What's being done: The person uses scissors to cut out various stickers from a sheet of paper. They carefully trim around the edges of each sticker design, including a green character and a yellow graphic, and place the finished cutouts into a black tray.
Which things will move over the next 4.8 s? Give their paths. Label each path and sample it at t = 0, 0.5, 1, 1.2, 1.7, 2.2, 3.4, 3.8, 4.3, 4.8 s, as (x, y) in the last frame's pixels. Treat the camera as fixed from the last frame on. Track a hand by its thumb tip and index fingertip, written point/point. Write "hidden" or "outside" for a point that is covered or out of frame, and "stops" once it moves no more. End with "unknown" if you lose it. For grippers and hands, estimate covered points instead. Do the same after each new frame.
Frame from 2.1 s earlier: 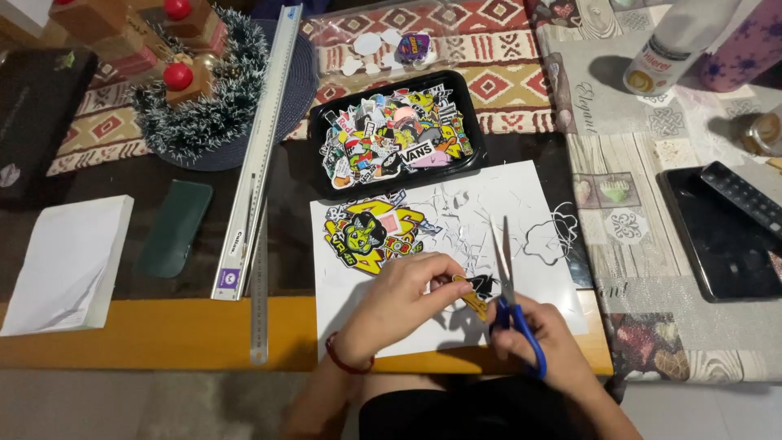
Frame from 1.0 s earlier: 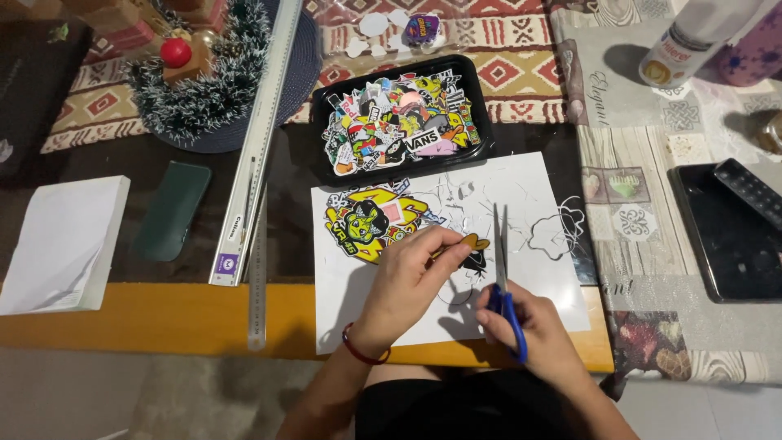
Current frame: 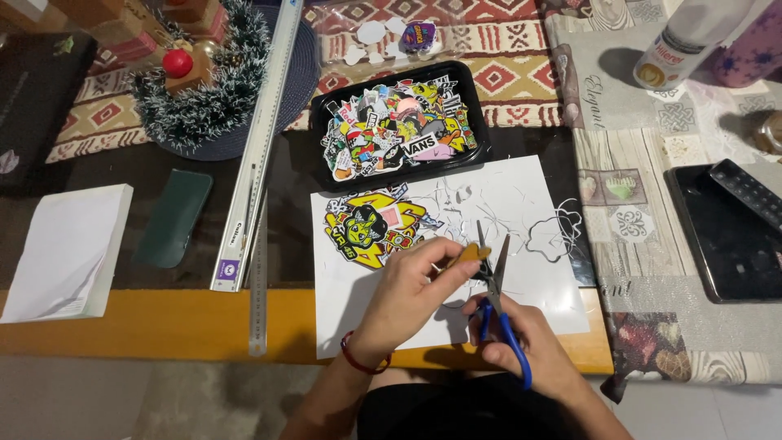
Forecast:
yellow-orange and black sticker: (474, 258) (473, 261) (470, 261) (471, 261) (474, 262) (471, 262) (476, 268) (481, 272) (482, 272) (489, 272)
left hand: (475, 265)/(465, 268) (473, 267)/(446, 286) (469, 266)/(449, 282) (471, 265)/(444, 284) (473, 268)/(449, 285) (471, 267)/(456, 279) (481, 271)/(456, 289) (484, 277)/(461, 294) (484, 277)/(453, 299) (483, 269)/(481, 268)
right hand: (487, 352)/(467, 315) (496, 358)/(463, 324) (498, 360)/(462, 323) (499, 358)/(465, 325) (499, 359)/(472, 334) (492, 362)/(478, 339) (488, 360)/(474, 334) (499, 365)/(472, 330) (492, 361)/(474, 333) (492, 362)/(478, 333)

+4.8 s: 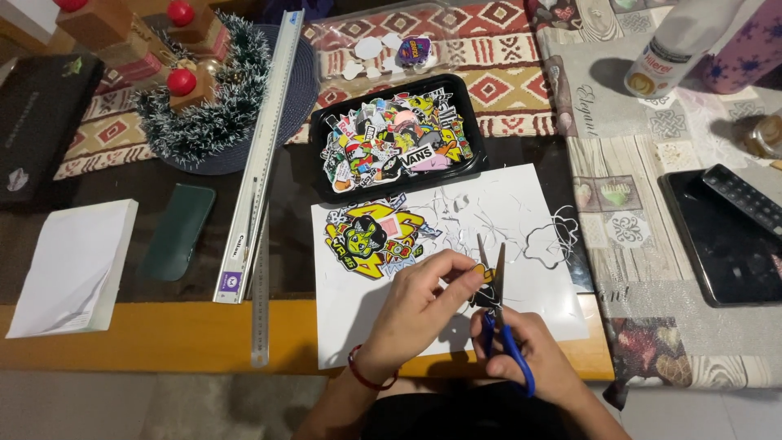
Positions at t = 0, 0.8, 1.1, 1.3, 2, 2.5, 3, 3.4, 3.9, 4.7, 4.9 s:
yellow-orange and black sticker: (484, 280) (486, 292) (490, 295) (489, 293) (489, 291) (487, 288) (483, 288) (481, 281) (478, 280) (471, 277) (467, 273)
left hand: (478, 276)/(477, 276) (478, 285)/(476, 294) (481, 286)/(478, 303) (478, 287)/(477, 303) (480, 284)/(481, 296) (478, 282)/(480, 290) (475, 278)/(474, 285) (484, 291)/(475, 288) (474, 280)/(471, 300) (465, 276)/(443, 301) (461, 272)/(434, 298)
right hand: (490, 369)/(477, 340) (504, 374)/(469, 348) (505, 372)/(501, 356) (502, 369)/(493, 353) (495, 364)/(475, 339) (491, 368)/(479, 342) (490, 368)/(481, 348) (489, 366)/(482, 343) (487, 367)/(475, 339) (493, 372)/(479, 347) (492, 380)/(478, 352)

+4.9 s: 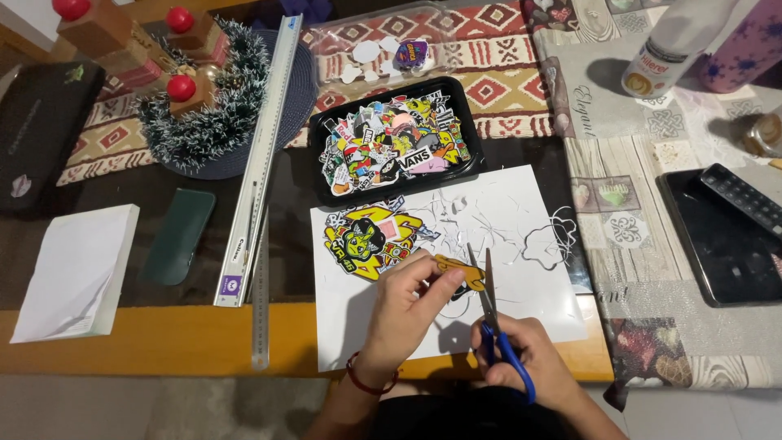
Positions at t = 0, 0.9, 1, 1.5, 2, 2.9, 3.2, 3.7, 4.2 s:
yellow-orange and black sticker: (464, 275) (471, 281) (470, 282) (468, 281) (482, 292) (481, 290) (492, 294) stops
left hand: (458, 274)/(431, 299) (471, 279)/(454, 290) (471, 280)/(454, 289) (469, 278)/(452, 288) (479, 292)/(447, 313) (479, 289)/(477, 293) (491, 299)/(485, 315) (490, 296)/(482, 290) (480, 290)/(478, 296)
right hand: (490, 382)/(477, 354) (486, 388)/(465, 346) (487, 388)/(470, 351) (484, 388)/(474, 358) (506, 383)/(469, 346) (509, 379)/(479, 349) (509, 375)/(481, 348) (507, 373)/(504, 353) (500, 371)/(476, 343)

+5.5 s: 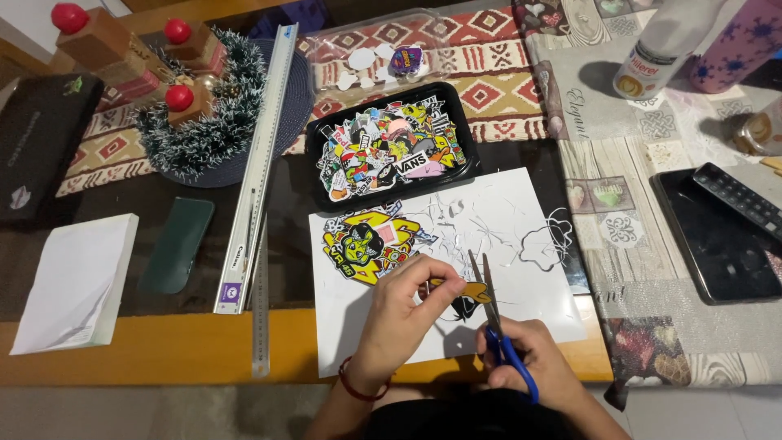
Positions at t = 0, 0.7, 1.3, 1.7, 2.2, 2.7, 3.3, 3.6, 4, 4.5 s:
blue-handled scissors: (495, 325) (491, 318) (490, 318) (494, 320) (516, 307) stops
yellow-orange and black sticker: (467, 295) (462, 296) (461, 297) (461, 300) (405, 208) (377, 148) (359, 162) (349, 169) (337, 179) (337, 179)
left hand: (461, 282)/(456, 285) (464, 280)/(459, 286) (462, 281)/(457, 287) (461, 282)/(456, 288) (395, 195)/(400, 209) (361, 151)/(373, 140) (324, 169)/(342, 144) (340, 175)/(331, 162) (349, 237)/(343, 222) (353, 245)/(346, 222)
right hand: (491, 383)/(483, 357) (494, 380)/(476, 345) (493, 377)/(479, 347) (484, 372)/(487, 352) (501, 352)/(498, 330) (502, 347)/(496, 326) (499, 340)/(495, 323) (500, 340)/(496, 324) stops

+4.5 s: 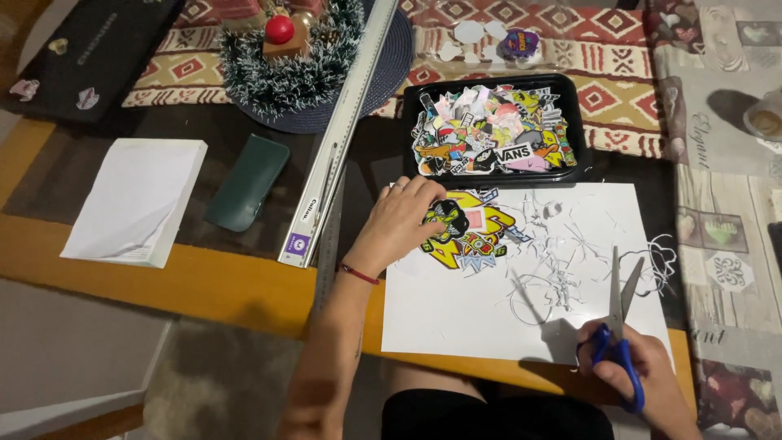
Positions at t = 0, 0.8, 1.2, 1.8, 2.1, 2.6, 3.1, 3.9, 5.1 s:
blue-handled scissors: (615, 329) (581, 308) (568, 295) (573, 292) (575, 292) (576, 293) (575, 297) (579, 300) (589, 300)
green character VR46 sticker: (444, 221) (542, 247) (536, 246) (543, 246) (544, 248) (545, 247) (543, 249) (547, 253) (555, 260)
left hand: (442, 226)/(441, 201) (548, 238)/(500, 244) (541, 238)/(496, 242) (546, 239)/(502, 244) (547, 243)/(505, 247) (547, 240)/(502, 244) (547, 242)/(502, 244) (550, 246)/(504, 250) (558, 256)/(511, 258)
right hand: (597, 364)/(583, 342) (562, 347)/(548, 323) (556, 337)/(533, 311) (562, 335)/(534, 306) (564, 336)/(537, 305) (561, 337)/(541, 314) (564, 341)/(546, 320) (565, 344)/(546, 320) (577, 345)/(554, 322)

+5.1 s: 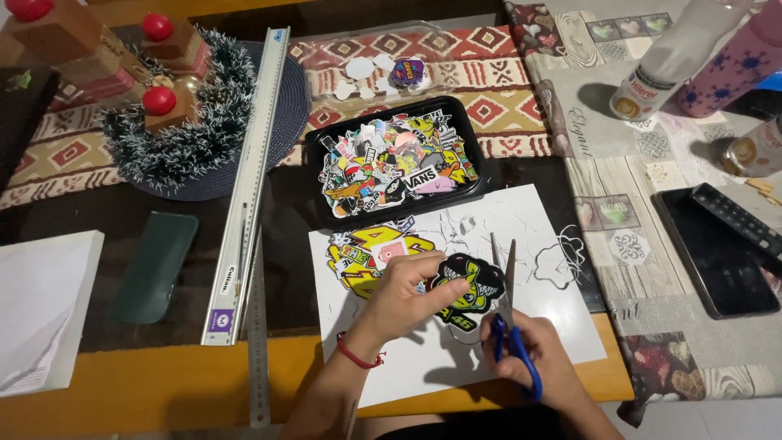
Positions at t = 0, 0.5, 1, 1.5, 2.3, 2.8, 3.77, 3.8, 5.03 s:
green character VR46 sticker: (464, 287) (461, 285) (469, 278) (460, 269) (455, 272) (455, 278) (467, 284) stops
left hand: (465, 283)/(423, 295) (462, 281)/(417, 289) (470, 319)/(437, 318) (463, 279)/(447, 310) (458, 280)/(432, 313) (463, 288)/(402, 299) (475, 292)/(465, 313) (476, 292)/(464, 313) (470, 298)/(423, 296)
right hand: (500, 370)/(484, 344) (499, 371)/(489, 346) (500, 360)/(494, 338) (482, 364)/(471, 334) (489, 368)/(480, 343) (502, 377)/(494, 355) (507, 368)/(478, 342) (507, 367)/(478, 341) (508, 372)/(487, 341)

